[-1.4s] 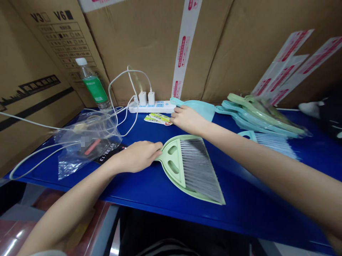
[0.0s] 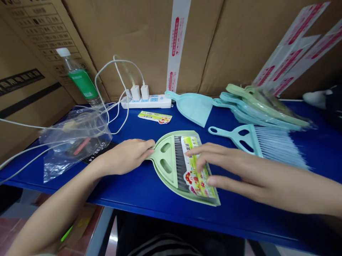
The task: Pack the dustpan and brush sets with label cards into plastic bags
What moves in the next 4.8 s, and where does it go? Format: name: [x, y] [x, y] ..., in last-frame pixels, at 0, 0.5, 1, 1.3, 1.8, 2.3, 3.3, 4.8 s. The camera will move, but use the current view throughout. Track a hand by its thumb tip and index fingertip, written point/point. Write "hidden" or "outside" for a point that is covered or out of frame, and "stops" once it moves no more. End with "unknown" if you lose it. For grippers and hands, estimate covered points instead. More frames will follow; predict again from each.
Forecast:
light blue hand brush: [258, 142] [258, 142] [258, 142] [258, 142] [258, 142] [258, 142] [281, 159] [290, 147]
right hand: [202, 178]/[183, 166] [194, 196]/[178, 142] [191, 192]/[178, 142] [189, 191]/[177, 140] [185, 192]/[177, 143] [198, 159]/[187, 131] [232, 139]/[213, 140] [198, 153]/[187, 132]

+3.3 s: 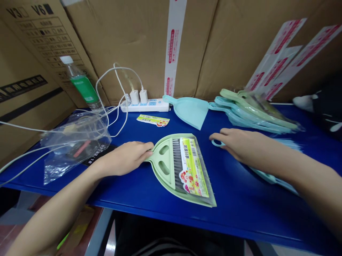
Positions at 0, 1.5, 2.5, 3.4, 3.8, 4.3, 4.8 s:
green dustpan and brush set: [178, 165] [180, 166] [183, 167] [192, 175] [199, 172] [198, 165] [198, 165]
yellow-green label card: [192, 168] [192, 168] [197, 170] [209, 181] [215, 176] [213, 169] [214, 168]
light blue hand brush: [270, 160] [277, 148] stops
left hand: [154, 152]/[146, 160] [155, 152]/[146, 160] [158, 154]/[149, 162] [161, 154]/[168, 155] [162, 152]/[167, 154] [176, 184]/[164, 184] [174, 185]/[161, 185]
right hand: [226, 141]/[209, 143] [193, 154]/[183, 135] [192, 169]/[181, 140] [200, 140]/[191, 145] [210, 139]/[199, 143] [205, 133]/[199, 139] [211, 136]/[199, 139]

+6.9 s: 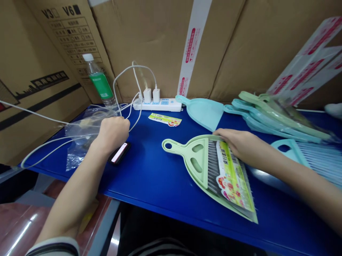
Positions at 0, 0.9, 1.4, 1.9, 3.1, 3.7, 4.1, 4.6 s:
green dustpan and brush set: [212, 169] [217, 158] [221, 165] [222, 165] [215, 161] [207, 165] [207, 170] [208, 169]
yellow-green label card: [229, 174] [236, 166] [242, 171] [243, 171] [235, 167] [224, 173] [225, 177] [226, 175]
clear plastic bag: [90, 137] [157, 143] [162, 145] [160, 144] [170, 147] [173, 149] [176, 163] [170, 162]
left hand: [121, 128]/[125, 133] [166, 164]/[181, 172] [164, 162]/[173, 170] [160, 166]/[163, 173] [175, 165]/[177, 170] [174, 168]/[182, 173] [170, 152]/[182, 149] [160, 142]/[160, 136]
right hand: [224, 144]/[215, 144] [230, 129]/[228, 136] [232, 138]/[231, 141] [235, 139]/[230, 143] [232, 135]/[228, 139] [223, 137]/[221, 140] [218, 138]/[216, 144] [221, 136]/[219, 141]

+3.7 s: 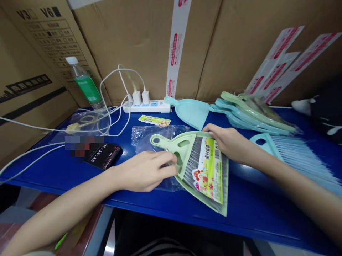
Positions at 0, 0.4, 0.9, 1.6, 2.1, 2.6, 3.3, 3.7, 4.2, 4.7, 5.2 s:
green dustpan and brush set: [195, 163] [194, 168] [195, 167] [185, 168] [181, 160] [179, 158] [173, 150] [175, 149] [174, 148] [174, 146] [173, 145]
yellow-green label card: [210, 169] [210, 173] [211, 172] [198, 176] [191, 167] [188, 166] [183, 156] [185, 157] [185, 155] [183, 152] [183, 150]
clear plastic bag: [159, 151] [161, 164] [159, 163] [162, 161] [152, 151] [151, 151] [156, 146] [157, 145] [158, 144] stops
left hand: [163, 169]/[171, 173] [159, 154]/[170, 150] [150, 144]/[150, 138] [164, 150]/[166, 142] [185, 209]/[195, 192] [181, 205]/[189, 191] [178, 184]/[186, 177] [176, 186]/[185, 180] [175, 182]/[182, 175] [175, 182]/[184, 175] [179, 188]/[188, 184]
right hand: [208, 136]/[206, 139] [203, 137]/[202, 142] [206, 135]/[204, 139] [198, 136]/[198, 141] [193, 137]/[192, 139] [192, 137]/[186, 137] [193, 140]/[182, 132] [194, 140]/[185, 134] [193, 138]/[185, 133] [192, 142]/[184, 127] [191, 144]/[183, 129]

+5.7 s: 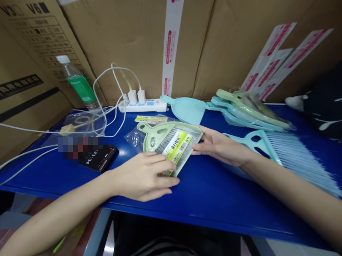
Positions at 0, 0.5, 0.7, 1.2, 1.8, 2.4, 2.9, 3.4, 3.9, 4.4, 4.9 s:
green dustpan and brush set: [168, 142] [168, 139] [168, 140] [179, 148] [182, 148] [181, 146] [177, 143] [177, 146] [177, 146] [176, 147] [173, 147]
yellow-green label card: [177, 146] [176, 145] [174, 151] [193, 153] [198, 151] [196, 150] [193, 148] [193, 150] [194, 149] [190, 149] [187, 149]
clear plastic bag: [158, 140] [161, 137] [163, 137] [170, 149] [173, 151] [173, 150] [172, 148] [174, 149] stops
left hand: [173, 188]/[177, 183] [169, 178]/[176, 174] [152, 146]/[159, 142] [130, 138]/[136, 139] [138, 141]/[139, 146] [138, 140]/[141, 145] [135, 139]/[138, 143] [134, 140]/[137, 144] [134, 140]/[137, 143] [134, 140]/[136, 143] [131, 138]/[132, 139]
right hand: [188, 147]/[178, 130] [187, 146]/[181, 132] [188, 145]/[183, 132] [199, 138]/[190, 120] [196, 130]/[190, 120] [197, 127]/[193, 119] [191, 137]/[185, 124] [189, 142]/[182, 132] [188, 145]/[180, 134] [190, 136]/[181, 130] [195, 142]/[182, 129]

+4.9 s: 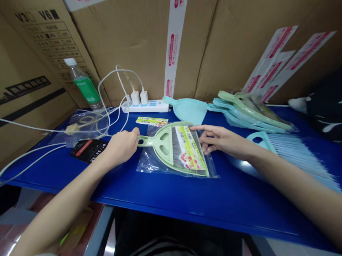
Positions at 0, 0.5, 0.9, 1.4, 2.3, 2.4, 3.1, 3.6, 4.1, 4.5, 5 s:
green dustpan and brush set: [175, 147] [172, 147] [172, 148] [172, 148] [173, 148] [173, 148] [173, 150] [173, 151] [169, 158] [171, 161] [170, 161]
yellow-green label card: [188, 149] [185, 150] [185, 150] [184, 151] [184, 149] [184, 150] [185, 152] [184, 152] [181, 163] [181, 167] [179, 167]
clear plastic bag: [177, 151] [183, 153] [183, 153] [183, 153] [184, 153] [184, 153] [184, 156] [184, 157] [181, 169] [180, 174] [180, 176]
left hand: [134, 137]/[134, 138] [130, 136]/[130, 137] [131, 136]/[132, 136] [131, 137]/[132, 137] [131, 137]/[132, 137] [131, 137]/[132, 137] [133, 136]/[134, 136] [133, 136]/[133, 136] [132, 135]/[132, 135] [144, 137]/[143, 138] [147, 139]/[145, 141]
right hand: [197, 142]/[184, 130] [203, 144]/[189, 137] [199, 139]/[188, 136] [188, 150]/[178, 139] [192, 143]/[183, 134] [195, 140]/[185, 132] [201, 131]/[189, 131] [203, 130]/[189, 130] [213, 140]/[205, 144] [203, 135]/[195, 138] [199, 146]/[196, 148]

